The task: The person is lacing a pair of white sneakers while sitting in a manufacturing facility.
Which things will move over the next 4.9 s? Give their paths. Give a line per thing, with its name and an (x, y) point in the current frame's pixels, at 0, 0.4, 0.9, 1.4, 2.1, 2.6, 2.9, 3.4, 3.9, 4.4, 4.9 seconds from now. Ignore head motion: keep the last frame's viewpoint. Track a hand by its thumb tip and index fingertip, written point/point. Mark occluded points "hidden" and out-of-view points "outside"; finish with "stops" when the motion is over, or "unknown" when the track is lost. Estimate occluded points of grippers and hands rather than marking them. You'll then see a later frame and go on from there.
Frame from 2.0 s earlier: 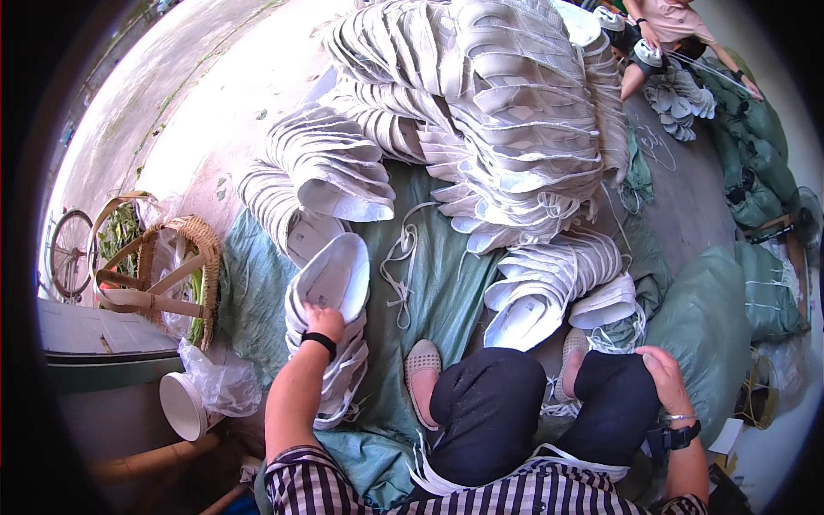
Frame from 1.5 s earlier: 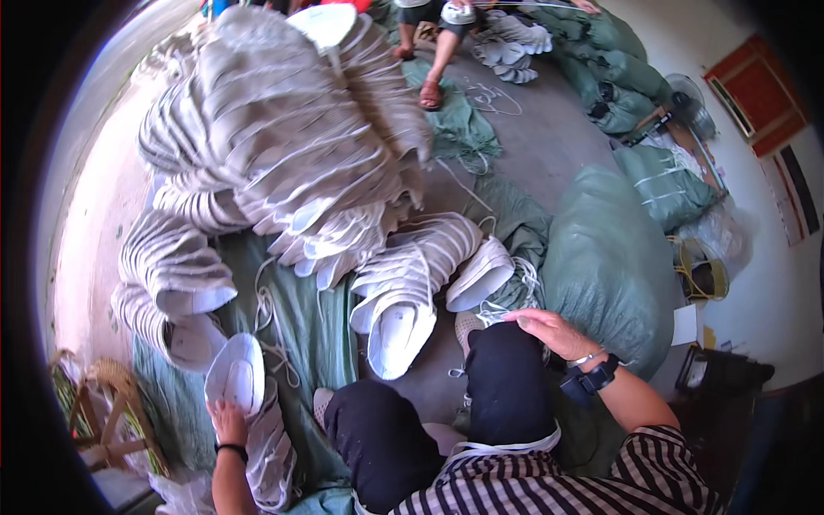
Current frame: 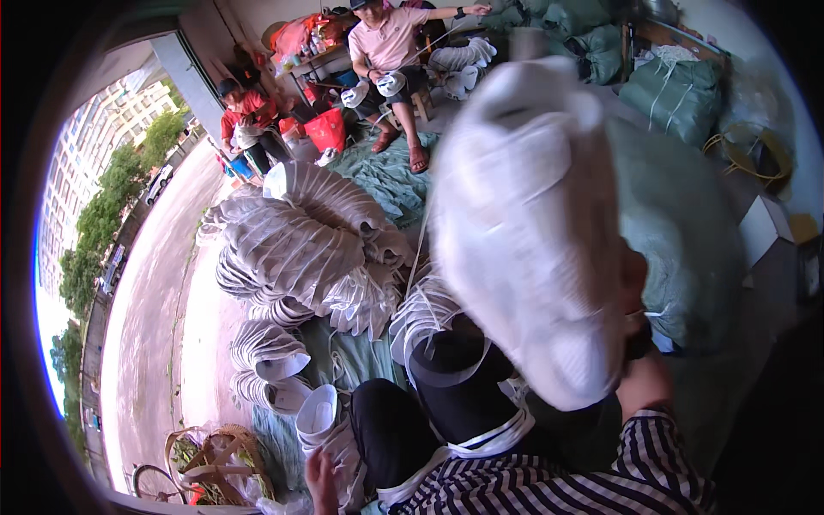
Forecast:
white sneaker upper: (530, 232) (368, 405) (387, 419) (403, 416) (393, 413) (394, 420) (392, 413) stops
white flat shoelace: hidden hidden hidden hidden hidden hidden hidden hidden (448, 464) (453, 468) (452, 413)
left hand: (329, 465)/(326, 455) (312, 411)/(324, 387) (337, 395)/(332, 371) (383, 403)/(349, 366) (411, 444)/(361, 408) (417, 449)/(364, 413) (430, 463)/(377, 424) (424, 475)/(393, 435) (388, 466)/(375, 441) (423, 487)/(434, 486) (375, 462)/(378, 466)
right hand: (622, 250)/(592, 232) (395, 397)/(383, 394) (366, 394)/(357, 372) (367, 385)/(376, 369) (396, 363)/(389, 350) (398, 397)/(394, 388) (390, 411)/(391, 404) (377, 398)/(384, 400) (463, 467)/(467, 464) (475, 451)/(475, 448) (527, 333)/(527, 328)

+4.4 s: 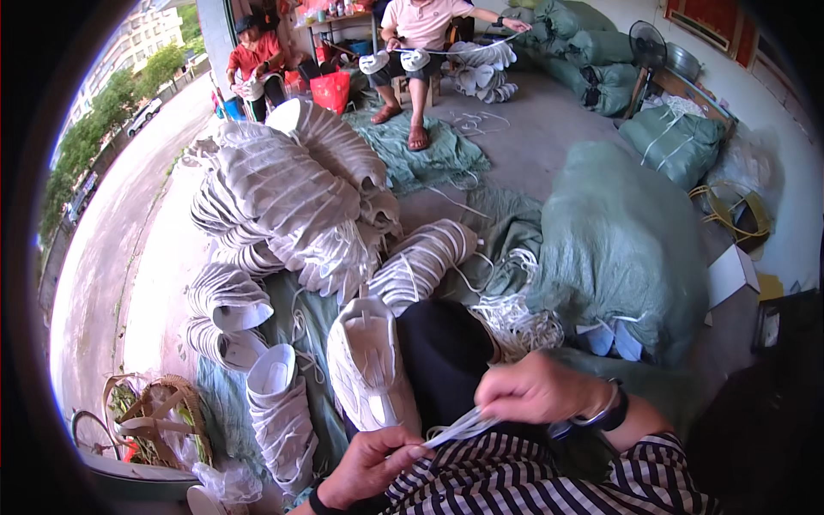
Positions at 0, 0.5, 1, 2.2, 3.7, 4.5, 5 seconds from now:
white flat shoelace: (457, 429) (445, 377) (406, 401) (391, 379) (378, 383) (355, 382) (381, 379)
left hand: (417, 452)/(428, 453) (356, 424)/(357, 431) (401, 418)/(396, 414) (380, 384)/(361, 387) (372, 393)/(366, 391) (216, 358)/(226, 368) (146, 430)/(151, 432)
right hand: (487, 407)/(487, 404) (522, 309)/(522, 304) (416, 388)/(415, 392) (406, 373)/(404, 370) (382, 384)/(384, 377) (431, 384)/(428, 390) (683, 221)/(673, 204)

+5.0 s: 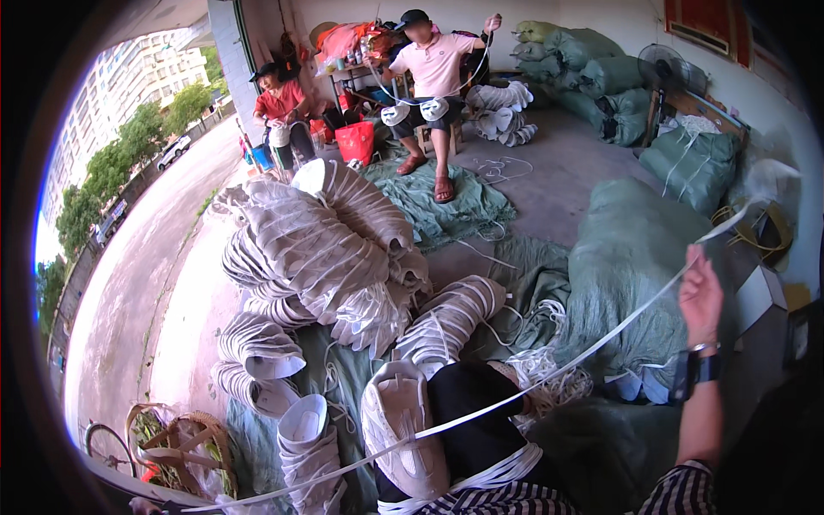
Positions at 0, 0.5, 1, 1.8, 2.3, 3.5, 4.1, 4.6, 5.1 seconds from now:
white sneaker upper: (404, 427) (404, 427) (404, 427) (404, 427) (404, 427) (406, 426) (399, 422) (398, 420) (396, 412)
white flat shoelace: (412, 438) (411, 436) (415, 440) (417, 439) (429, 433) (432, 446) (432, 453) (430, 447) (419, 440)
left hand: (173, 455)/(178, 457) outside (196, 503)/(200, 501) (188, 458)/(191, 451) (412, 408)/(411, 402) (428, 440)/(422, 435) (425, 438)/(420, 436) (428, 441)/(422, 436) (412, 430)/(414, 425)
right hand: (709, 265)/(699, 247) (519, 398)/(505, 387) (577, 341)/(572, 346) (695, 335)/(701, 328) (453, 405)/(445, 404) (449, 443)/(451, 442) (433, 440)/(440, 443) (438, 447)/(437, 443) (433, 437)/(423, 425)

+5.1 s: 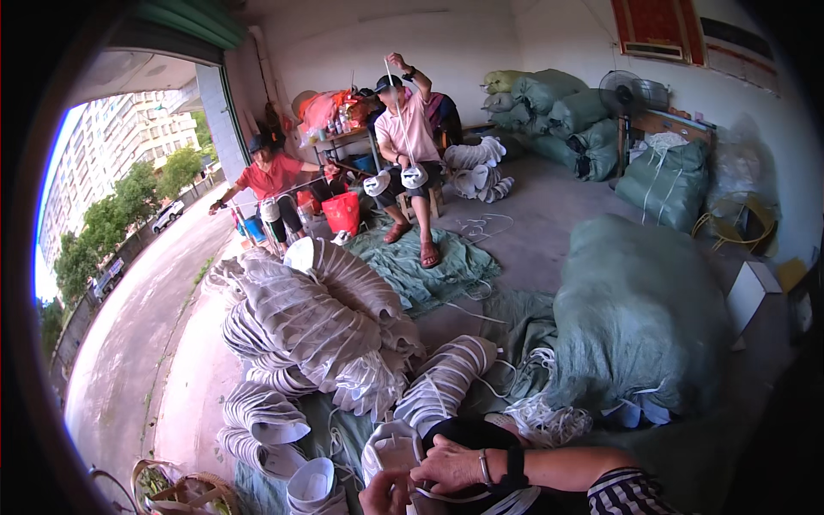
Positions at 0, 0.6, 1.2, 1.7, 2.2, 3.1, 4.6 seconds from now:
white sneaker upper: (395, 467) (392, 462) (407, 482) (407, 482) (405, 486) (404, 480) (413, 485)
white flat shoelace: (420, 491) (410, 492) (399, 493) (428, 485) (420, 491) (417, 489) (420, 450)
left hand: (411, 482)/(414, 478) (400, 486)/(398, 477) (375, 459)/(373, 456) (382, 487)/(380, 477) (402, 502)/(407, 508) (409, 495)/(405, 500) (417, 484)/(414, 476)
right hand: (434, 488)/(423, 478) (427, 486)/(429, 482) (397, 469)/(397, 475) (576, 338)/(568, 344) (486, 492)/(486, 495) (413, 481)/(415, 493) (421, 429)/(420, 431)

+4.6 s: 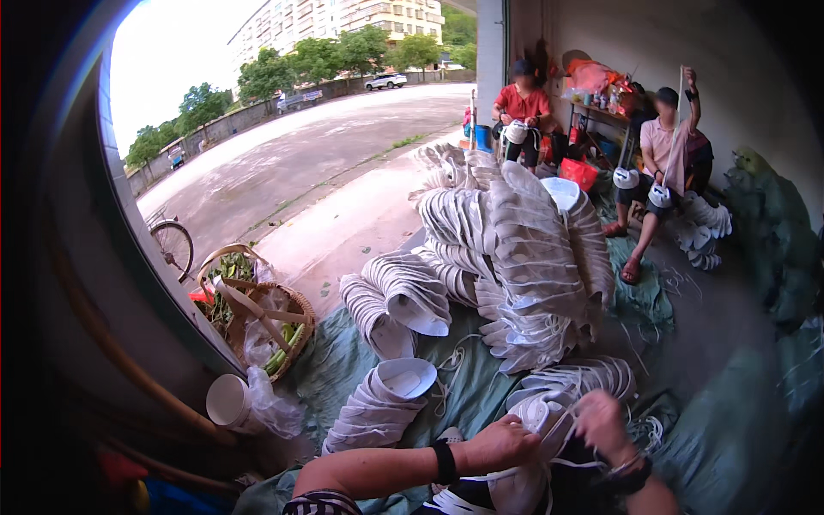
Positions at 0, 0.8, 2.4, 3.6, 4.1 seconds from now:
white flat shoelace: (561, 429) (555, 460) (606, 445) (546, 463) (533, 456)
left hand: (530, 454)/(534, 446) (573, 413)/(576, 416) (595, 442)/(592, 448) (531, 459)/(535, 446) (504, 447)/(512, 433)
right hand: (579, 412)/(576, 413) (588, 393)/(563, 399) (651, 415)/(644, 390) (549, 468)/(548, 478) (544, 465)/(540, 480)

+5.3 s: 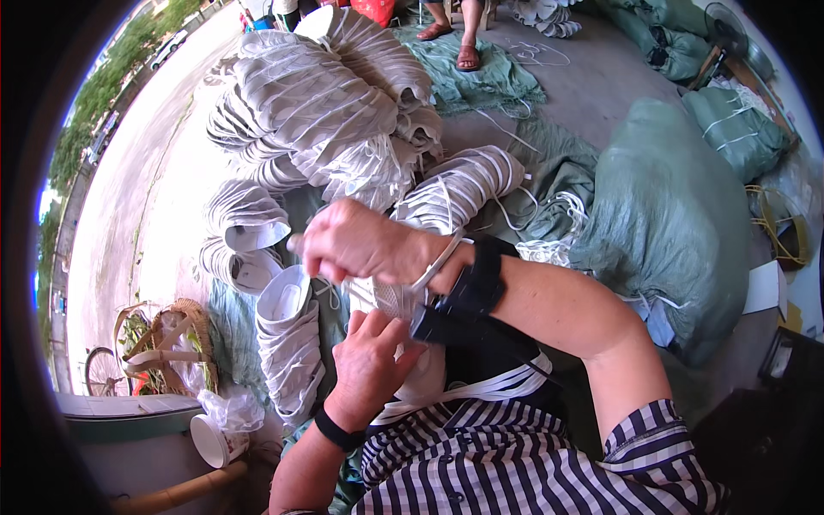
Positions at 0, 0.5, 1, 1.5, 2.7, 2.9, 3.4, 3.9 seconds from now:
white flat shoelace: (399, 300) (401, 261) (410, 291) (420, 290) (400, 323) (385, 328) (396, 320) (400, 323)
left hand: (416, 351)/(411, 333) (410, 362)/(392, 353) (391, 330)/(375, 325) (379, 308)/(365, 304) (140, 391)/(137, 393) (156, 371)/(157, 364) (366, 313)/(361, 295) (352, 332)/(358, 331)
right hand: (300, 244)/(318, 270) (407, 155)/(421, 190) (412, 242)/(437, 261) (440, 253)/(462, 241) (607, 277)/(613, 288) (550, 263)/(546, 270) (443, 279)/(432, 258) (441, 312)/(447, 312)

